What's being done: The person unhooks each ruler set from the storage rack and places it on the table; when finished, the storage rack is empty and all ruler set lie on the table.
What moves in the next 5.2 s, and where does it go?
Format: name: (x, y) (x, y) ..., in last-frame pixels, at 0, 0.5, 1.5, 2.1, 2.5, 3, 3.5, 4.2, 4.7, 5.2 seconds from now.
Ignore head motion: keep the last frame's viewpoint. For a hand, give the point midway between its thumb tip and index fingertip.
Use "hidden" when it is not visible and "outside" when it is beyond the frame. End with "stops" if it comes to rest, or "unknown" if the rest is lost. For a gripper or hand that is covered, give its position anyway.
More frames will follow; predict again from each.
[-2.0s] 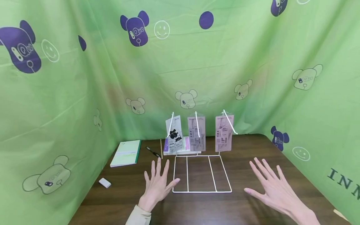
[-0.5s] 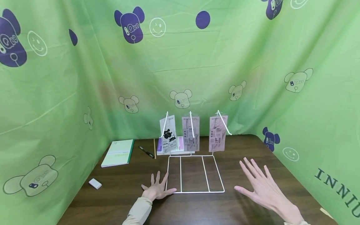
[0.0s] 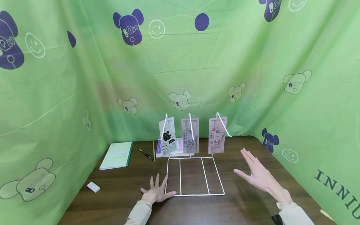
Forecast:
pink ruler set packet: (217, 135) (217, 135) (217, 137) (216, 139) (216, 140) (217, 142) (217, 143) (220, 148) (224, 152) (226, 158)
right hand: (242, 161) (239, 145) (223, 142) (223, 143) (223, 145) (223, 146) (225, 149) (228, 153) (232, 158) (236, 165)

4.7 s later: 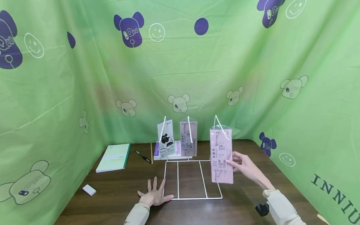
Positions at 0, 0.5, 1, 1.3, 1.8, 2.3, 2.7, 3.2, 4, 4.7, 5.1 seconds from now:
pink ruler set packet: (222, 155) (224, 161) (228, 166) (228, 168) (231, 172) (232, 175) (230, 173) (232, 172) (237, 165) (229, 179) (229, 180)
right hand: (229, 161) (233, 168) (236, 172) (237, 173) (240, 177) (241, 178) (242, 178) (245, 180) (249, 170) (239, 182) (241, 184)

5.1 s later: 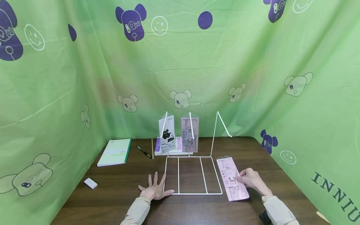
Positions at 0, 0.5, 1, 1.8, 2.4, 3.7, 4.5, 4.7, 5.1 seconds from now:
pink ruler set packet: (232, 178) (224, 181) stops
grayish-pink ruler set packet: (190, 134) (190, 134) (190, 134) (190, 135) (189, 139) (188, 144) (189, 148) (190, 149) (191, 151)
right hand: (242, 181) (233, 166) (207, 144) (196, 141) (195, 144) (194, 149) (196, 152) (197, 153) (197, 156)

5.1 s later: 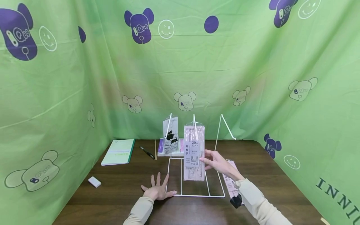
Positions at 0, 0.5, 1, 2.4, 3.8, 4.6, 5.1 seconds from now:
grayish-pink ruler set packet: (195, 153) (195, 155) (196, 157) (199, 166) (203, 173) (250, 158) (260, 162)
right hand: (201, 157) (202, 160) (203, 163) (207, 171) (212, 179) (257, 165) (270, 166)

